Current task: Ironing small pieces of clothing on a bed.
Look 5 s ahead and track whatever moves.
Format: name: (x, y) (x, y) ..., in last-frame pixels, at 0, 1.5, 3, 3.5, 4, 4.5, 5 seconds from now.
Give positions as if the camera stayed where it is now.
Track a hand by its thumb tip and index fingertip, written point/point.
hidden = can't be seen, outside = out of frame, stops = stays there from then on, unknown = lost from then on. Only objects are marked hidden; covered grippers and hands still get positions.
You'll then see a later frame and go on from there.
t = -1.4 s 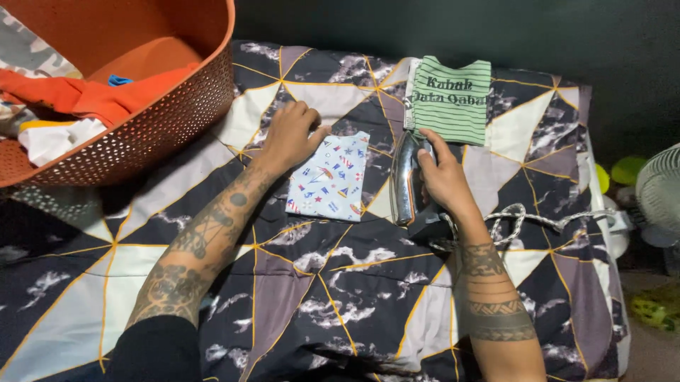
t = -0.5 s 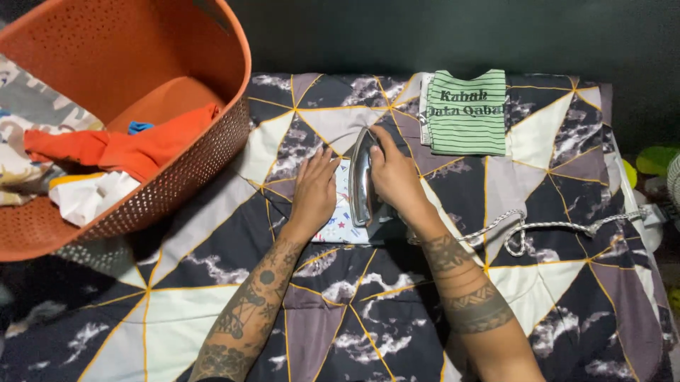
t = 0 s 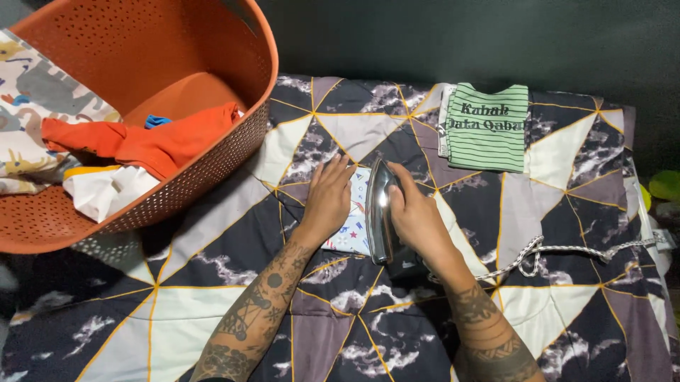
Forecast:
grey and chrome clothes iron: (391, 214) (387, 218) (390, 215) (385, 188) (391, 217) (379, 187) (383, 207)
right hand: (392, 189)/(392, 163) (388, 191)/(388, 166) (392, 186)/(393, 161) (387, 151)/(388, 132) (396, 190)/(395, 165) (381, 154)/(380, 135) (384, 172)/(383, 150)

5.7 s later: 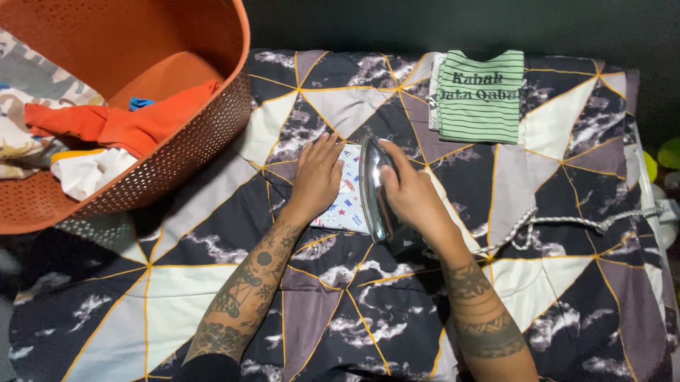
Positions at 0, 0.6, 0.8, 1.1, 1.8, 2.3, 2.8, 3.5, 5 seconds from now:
grey and chrome clothes iron: (382, 193) (372, 178) (378, 194) (375, 172) (382, 192) (381, 171) (455, 193) (459, 205) (430, 192)
folded light blue sailboat-print cloth: (347, 190) (347, 190) (347, 190) (347, 190) (347, 190) (341, 187) (344, 183) (387, 195) (359, 175)
left hand: (339, 163)/(340, 143) (336, 164)/(337, 145) (337, 166)/(338, 147) (340, 165)/(342, 145) (332, 168)/(316, 142) (323, 170)/(303, 162) (331, 162)/(311, 158) (428, 147)/(411, 135) (369, 166)/(365, 141)
right hand: (384, 169)/(384, 142) (377, 146)/(378, 122) (381, 170)/(381, 144) (376, 135)/(377, 114) (382, 164)/(383, 140) (384, 134)/(378, 113) (456, 165)/(451, 140) (447, 169)/(446, 143) (436, 164)/(430, 132)

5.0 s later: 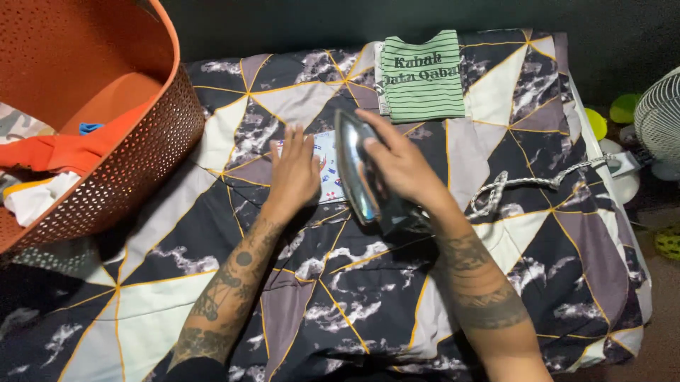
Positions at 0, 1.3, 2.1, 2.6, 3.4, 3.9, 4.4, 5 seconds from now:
grey and chrome clothes iron: (369, 172) (331, 162) (330, 169) (330, 160) (331, 154) (339, 179) (328, 161) (330, 158)
left hand: (317, 159)/(309, 136) (302, 165)/(290, 140) stops
right hand: (368, 144)/(359, 115) (324, 129)/(322, 111) (323, 138)/(318, 118) (323, 127)/(319, 109) (326, 117)/(323, 100) (337, 146)/(334, 125) (327, 130)/(325, 112) (325, 121)/(323, 104)

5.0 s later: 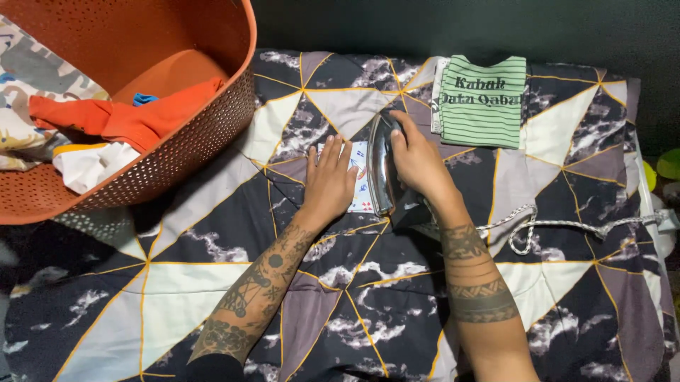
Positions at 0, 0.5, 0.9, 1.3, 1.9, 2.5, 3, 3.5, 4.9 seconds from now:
grey and chrome clothes iron: (390, 170) (392, 192) (389, 169) (396, 189) (403, 196) (383, 168) (397, 192) (395, 176) (388, 175)
right hand: (395, 132)/(393, 114) (395, 162)/(392, 143) (394, 137)/(393, 118) (402, 153)/(399, 132) (409, 167)/(408, 146) (389, 133)/(386, 117) (402, 160)/(400, 140) (403, 146)/(401, 127) (389, 136)/(385, 120)

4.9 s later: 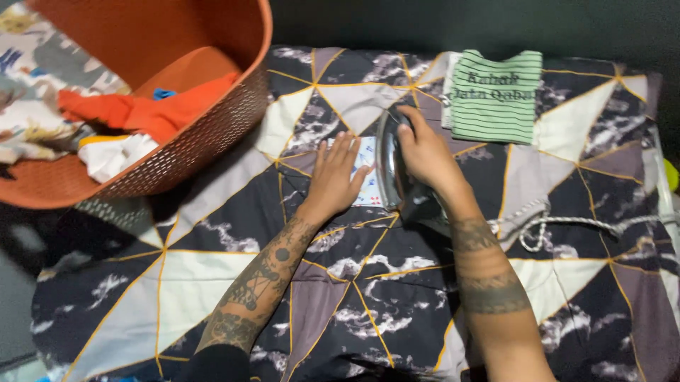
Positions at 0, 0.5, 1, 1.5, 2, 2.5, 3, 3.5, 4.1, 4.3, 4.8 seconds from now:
grey and chrome clothes iron: (399, 166) (415, 186) (395, 154) (400, 188) (396, 157) (417, 201) (461, 192) (467, 192) stops
folded light blue sailboat-print cloth: (364, 172) (364, 172) (364, 172) (364, 172) (364, 172) (364, 172) (371, 173) (371, 174) (377, 183) (369, 179) (342, 147)
left hand: (367, 168)/(356, 138) (373, 169)/(364, 137) (359, 163)/(352, 135) (359, 168)/(355, 138) (363, 165)/(356, 139) (364, 168)/(357, 141) (342, 154)/(326, 132) (335, 192)/(310, 196) (343, 206)/(326, 196) (337, 203)/(323, 192) (351, 184)/(348, 171)
right hand: (403, 126)/(399, 110) (422, 154)/(421, 133) (397, 114)/(395, 96) (402, 158)/(400, 138) (402, 118)/(401, 100) (426, 167)/(423, 145) (471, 157)/(475, 134) (356, 144)/(360, 130) (339, 154)/(347, 145) (347, 142)/(352, 135) (401, 120)/(392, 119)

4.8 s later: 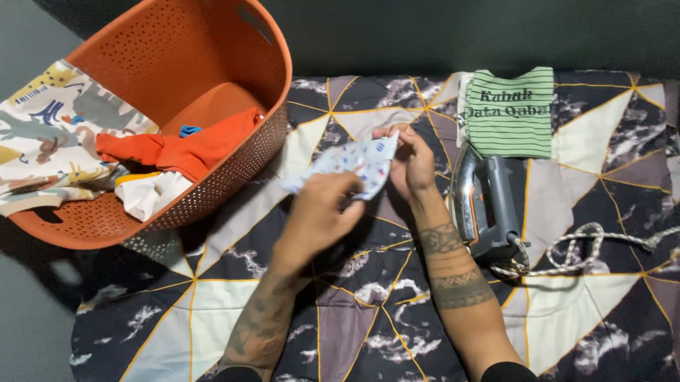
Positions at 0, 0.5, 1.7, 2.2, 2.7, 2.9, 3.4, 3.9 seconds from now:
grey and chrome clothes iron: (484, 204) (484, 204) (484, 204) (467, 196) (420, 199) (412, 173) (412, 193) (408, 186)
folded light blue sailboat-print cloth: (348, 167) (367, 189) (379, 181) (374, 175) stops
left hand: (360, 203)/(357, 190) (367, 191)/(363, 177) (358, 184)/(356, 164) (391, 182)/(381, 158) (377, 178)/(368, 155) (371, 173)/(360, 147) stops
right hand: (404, 134)/(395, 135) (391, 159)/(391, 143) (432, 154)/(444, 133) (463, 175)/(468, 143) (409, 170)/(414, 132) (407, 136)/(415, 103) (407, 162)/(411, 128) (410, 158)/(414, 122)

